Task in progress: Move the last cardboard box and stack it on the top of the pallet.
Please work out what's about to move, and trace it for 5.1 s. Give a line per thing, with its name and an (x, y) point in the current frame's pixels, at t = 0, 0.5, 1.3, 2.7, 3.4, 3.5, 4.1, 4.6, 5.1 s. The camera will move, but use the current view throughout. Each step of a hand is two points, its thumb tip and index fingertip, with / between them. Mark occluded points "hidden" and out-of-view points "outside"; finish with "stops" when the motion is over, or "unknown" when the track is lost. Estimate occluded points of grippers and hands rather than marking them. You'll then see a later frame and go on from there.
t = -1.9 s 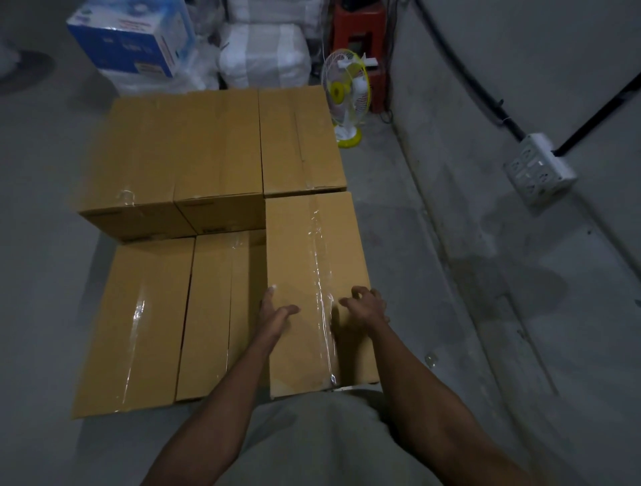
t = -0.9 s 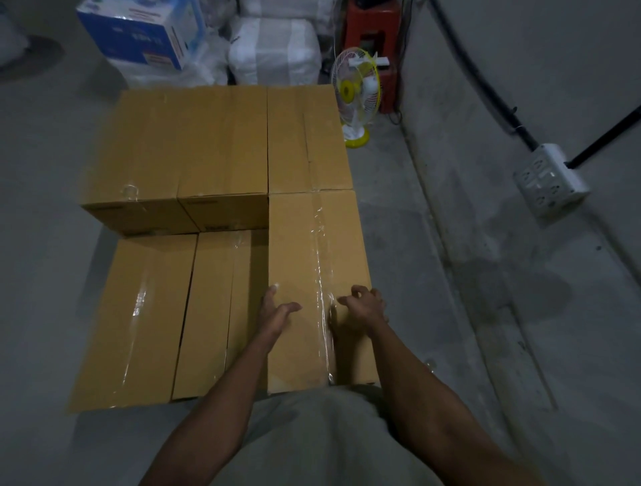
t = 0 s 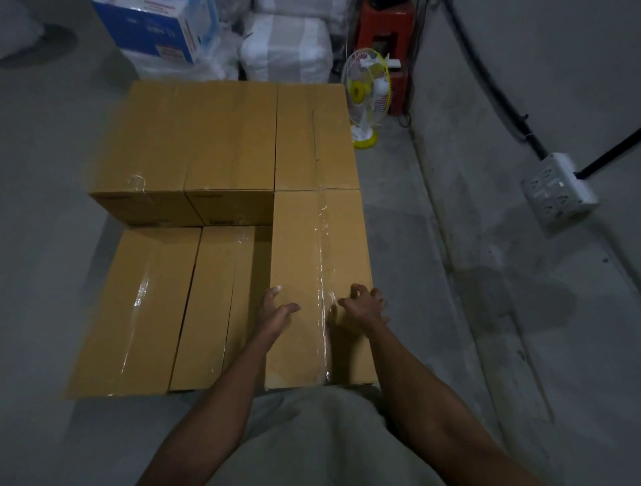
brown taped cardboard box: (320, 281) (318, 281) (324, 265) stops
left hand: (299, 306)/(281, 288) (292, 310)/(280, 281) outside/(360, 456) unknown
right hand: (339, 301)/(349, 292) (333, 309)/(350, 295) outside unknown

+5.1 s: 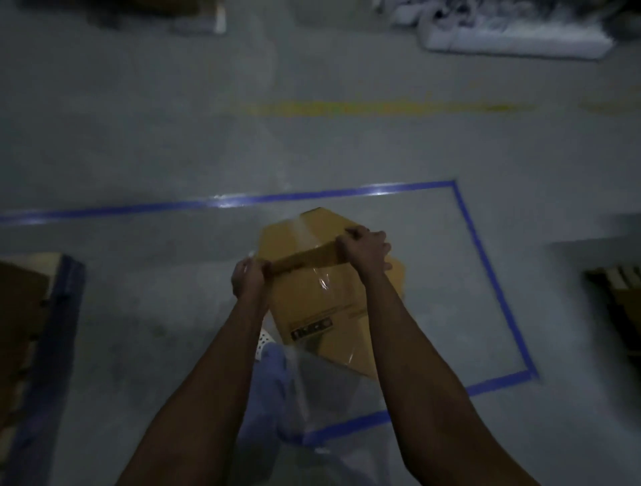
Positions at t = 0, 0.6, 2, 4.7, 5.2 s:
brown taped cardboard box: (316, 276) (483, 341) outside outside outside
left hand: (264, 261)/(263, 262) (543, 268)/(520, 242) outside outside outside
right hand: (339, 237)/(344, 229) outside outside outside outside

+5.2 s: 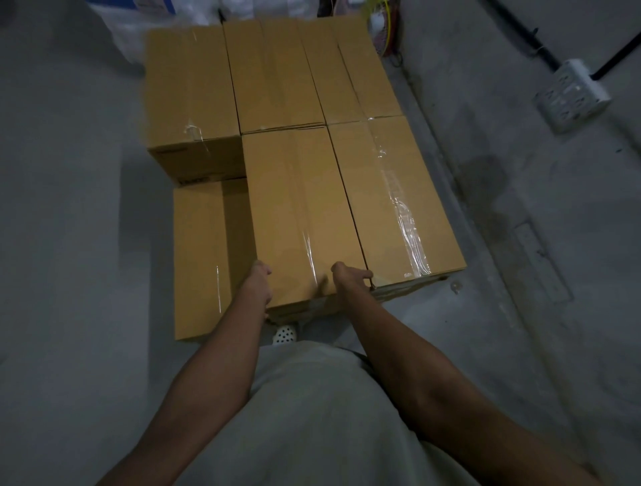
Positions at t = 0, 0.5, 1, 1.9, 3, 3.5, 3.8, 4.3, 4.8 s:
left hand: (271, 269)/(274, 277) (287, 249)/(264, 237) (412, 353)/(423, 329) outside outside outside outside unknown
right hand: (337, 269)/(364, 276) (341, 272)/(370, 277) (428, 369)/(445, 385) outside outside outside unknown

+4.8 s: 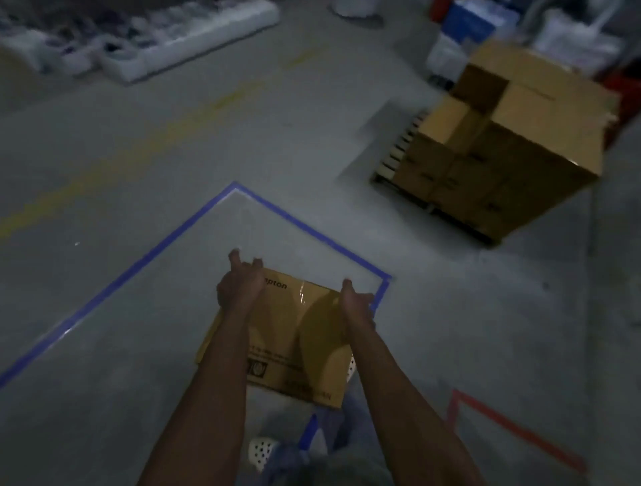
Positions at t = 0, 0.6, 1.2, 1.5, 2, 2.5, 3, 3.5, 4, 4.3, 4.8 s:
brown taped cardboard box: (290, 336) (370, 248) (406, 193) (429, 129) (474, 73) (477, 85) (470, 96) (475, 90) stops
left hand: (255, 257)/(235, 248) (393, 177)/(372, 158) (433, 130)/(411, 117) (460, 65)/(441, 51) (477, 33)/(456, 26) (456, 79)/(444, 68) (452, 92)/(431, 94) (459, 78)/(451, 81) (464, 75)/(463, 77) (468, 74)/(461, 82) (465, 79)/(454, 86)
right hand: (349, 279)/(370, 300) (444, 211)/(455, 220) (467, 143)/(468, 159) (483, 72)/(485, 89) (511, 55)/(507, 65) (487, 85)/(490, 89) (483, 103)/(484, 120) (482, 95)/(489, 114) (485, 92)/(483, 106) (479, 99)/(473, 114) (484, 93)/(479, 104)

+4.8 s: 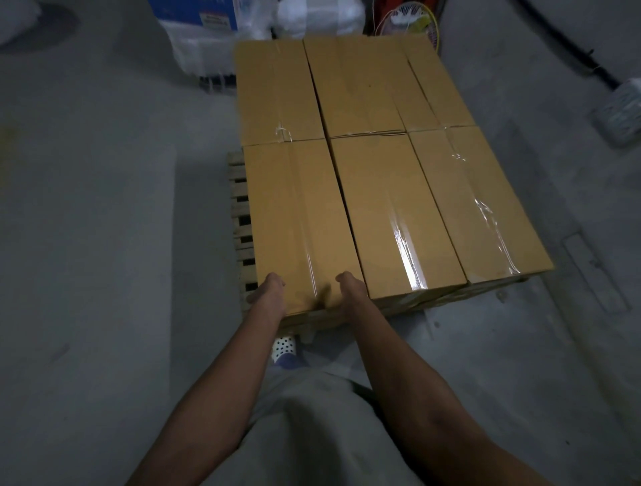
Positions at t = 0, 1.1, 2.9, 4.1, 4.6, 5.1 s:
brown taped cardboard box: (301, 222) (294, 208) (306, 208) stops
left hand: (286, 283)/(274, 289) (244, 141)/(222, 135) unknown
right hand: (335, 278)/(339, 288) (290, 201)/(297, 193) (377, 262)/(402, 274) (374, 257)/(396, 260) unknown

